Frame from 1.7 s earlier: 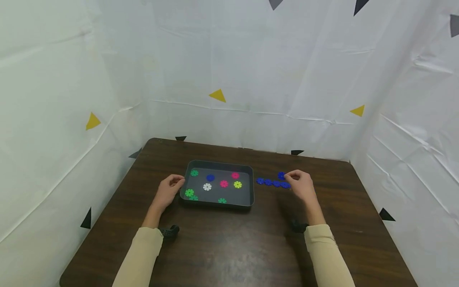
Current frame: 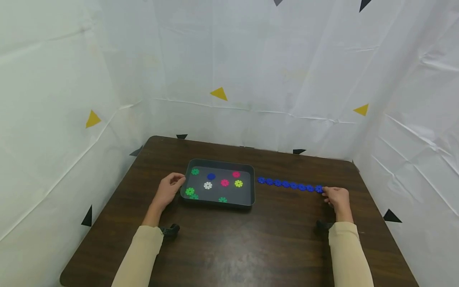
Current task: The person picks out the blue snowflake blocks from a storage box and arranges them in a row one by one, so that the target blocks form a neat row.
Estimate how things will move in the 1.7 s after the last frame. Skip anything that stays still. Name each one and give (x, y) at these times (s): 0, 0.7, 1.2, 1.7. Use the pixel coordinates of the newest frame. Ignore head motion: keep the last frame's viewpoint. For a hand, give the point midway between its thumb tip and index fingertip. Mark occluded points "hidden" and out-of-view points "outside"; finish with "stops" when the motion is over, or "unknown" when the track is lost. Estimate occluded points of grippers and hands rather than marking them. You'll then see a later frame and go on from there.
right hand: (320, 188) (320, 188) (318, 185) (294, 173)

